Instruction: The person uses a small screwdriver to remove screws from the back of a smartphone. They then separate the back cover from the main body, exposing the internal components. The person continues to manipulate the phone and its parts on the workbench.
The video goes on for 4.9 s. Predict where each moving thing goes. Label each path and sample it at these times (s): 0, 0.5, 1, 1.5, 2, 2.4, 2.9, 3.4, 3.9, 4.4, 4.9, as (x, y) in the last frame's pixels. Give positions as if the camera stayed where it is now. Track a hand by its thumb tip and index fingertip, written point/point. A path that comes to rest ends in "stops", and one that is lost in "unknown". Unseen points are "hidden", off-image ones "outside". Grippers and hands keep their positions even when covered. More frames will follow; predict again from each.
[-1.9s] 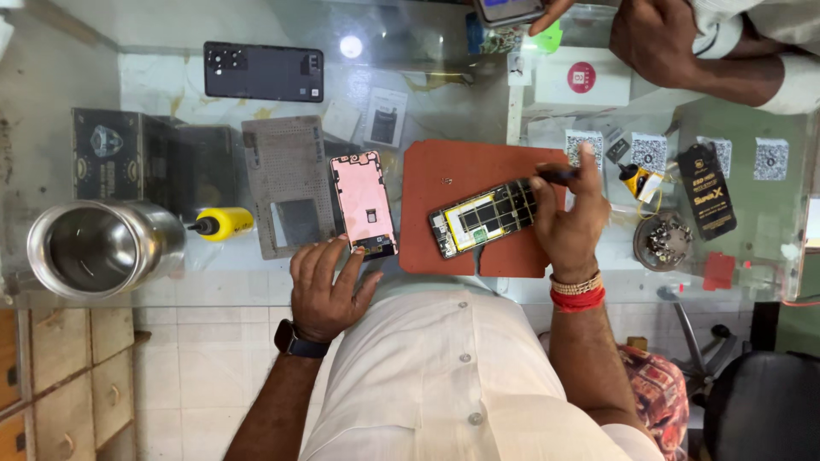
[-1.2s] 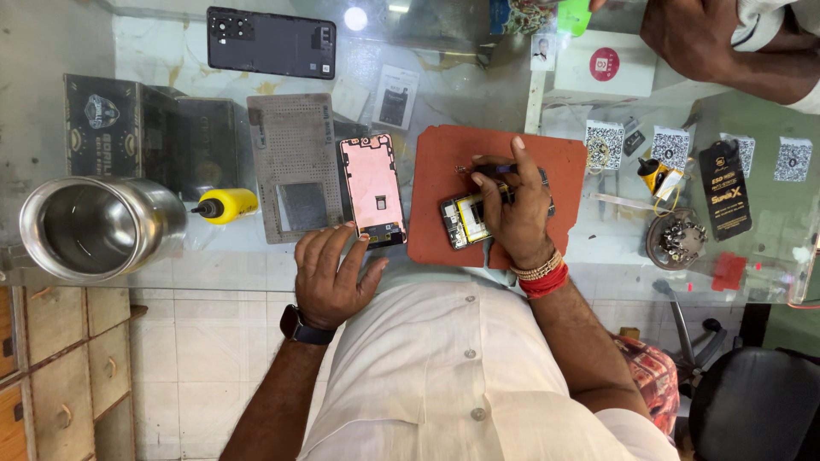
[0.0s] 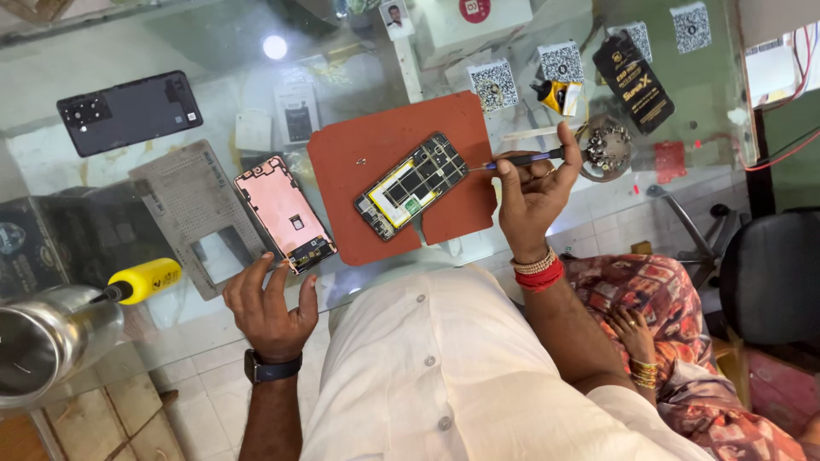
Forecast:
small dark blue screwdriver: (520, 160) (508, 163) (504, 166) (504, 164) (498, 169) (497, 168) (493, 178) (473, 187) (472, 177) (480, 163) (450, 168)
left hand: (311, 273)/(284, 264) (308, 269)/(281, 260) (313, 267)/(286, 257) (437, 216)/(440, 201) (423, 210)/(428, 208) (426, 210)/(429, 209) (427, 210)/(432, 206) (432, 210)/(435, 200) (415, 225)/(417, 214) (386, 250)/(381, 235) (391, 241)/(387, 222)
right hand: (503, 162)/(564, 127) (492, 166)/(547, 128) (486, 170)/(538, 130) (490, 163)/(543, 126) (482, 171)/(532, 132) (481, 173)/(530, 132) (476, 178)/(521, 144) (453, 192)/(465, 163) (463, 181)/(481, 152) (480, 167)/(484, 138) (467, 165)/(463, 131)

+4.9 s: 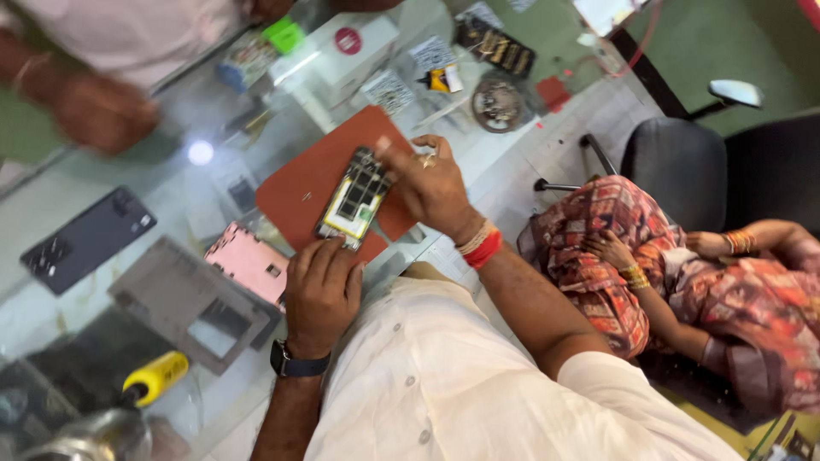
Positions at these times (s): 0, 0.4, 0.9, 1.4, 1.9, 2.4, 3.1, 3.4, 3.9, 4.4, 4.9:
small dark blue screwdriver: (382, 178) (365, 189) (331, 230) (328, 270) (332, 266) (326, 265) (325, 297) (312, 317) (311, 314) (313, 310) (312, 302)
black smartphone with lit screen: hidden hidden hidden hidden hidden (537, 208) (380, 142) (301, 103) (283, 85) (287, 91) (281, 102)
left hand: (361, 262)/(351, 248) (373, 199)/(362, 166) (349, 218)/(344, 202) (340, 256)/(330, 240) (339, 252)/(331, 239) (344, 253)/(339, 242) (340, 283)/(335, 271) (323, 306)/(316, 294) (320, 302)/(313, 292) (323, 299)/(317, 288) (332, 292)/(316, 277)
right hand: (396, 172)/(377, 144) (381, 187)/(366, 160) (532, 177)/(533, 181) (480, 116)/(493, 89) (484, 119)/(509, 88) (515, 221)/(553, 205) (387, 185)/(399, 125) (320, 136)/(324, 75) (296, 114)/(297, 61) (292, 122)/(287, 62) (335, 114)/(332, 67)

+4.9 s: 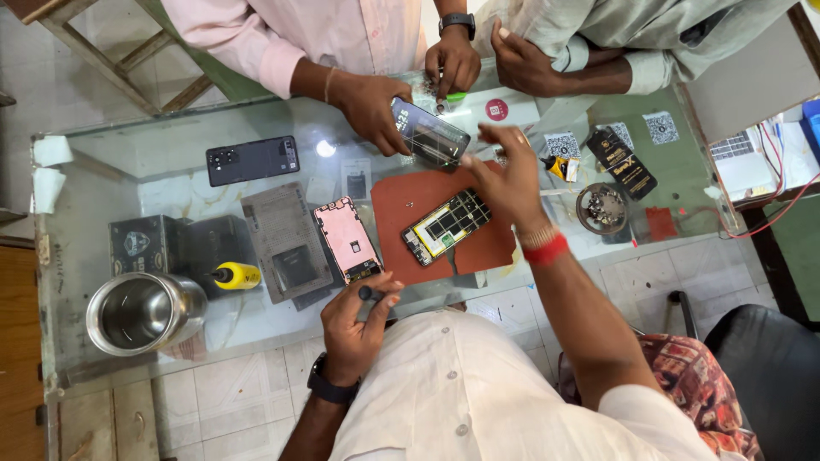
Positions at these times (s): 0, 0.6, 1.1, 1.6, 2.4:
small dark blue screwdriver: (373, 293) (469, 293) (508, 239) (435, 205) (440, 205)
left hand: (392, 294)/(386, 275) (455, 295)/(457, 281) (385, 280)/(371, 274) (361, 298)/(339, 290) (364, 302)/(347, 298)
right hand: (464, 160)/(481, 125) (452, 298)/(462, 284) (503, 244)/(521, 222) (439, 212)/(447, 177) (441, 212)/(452, 177)

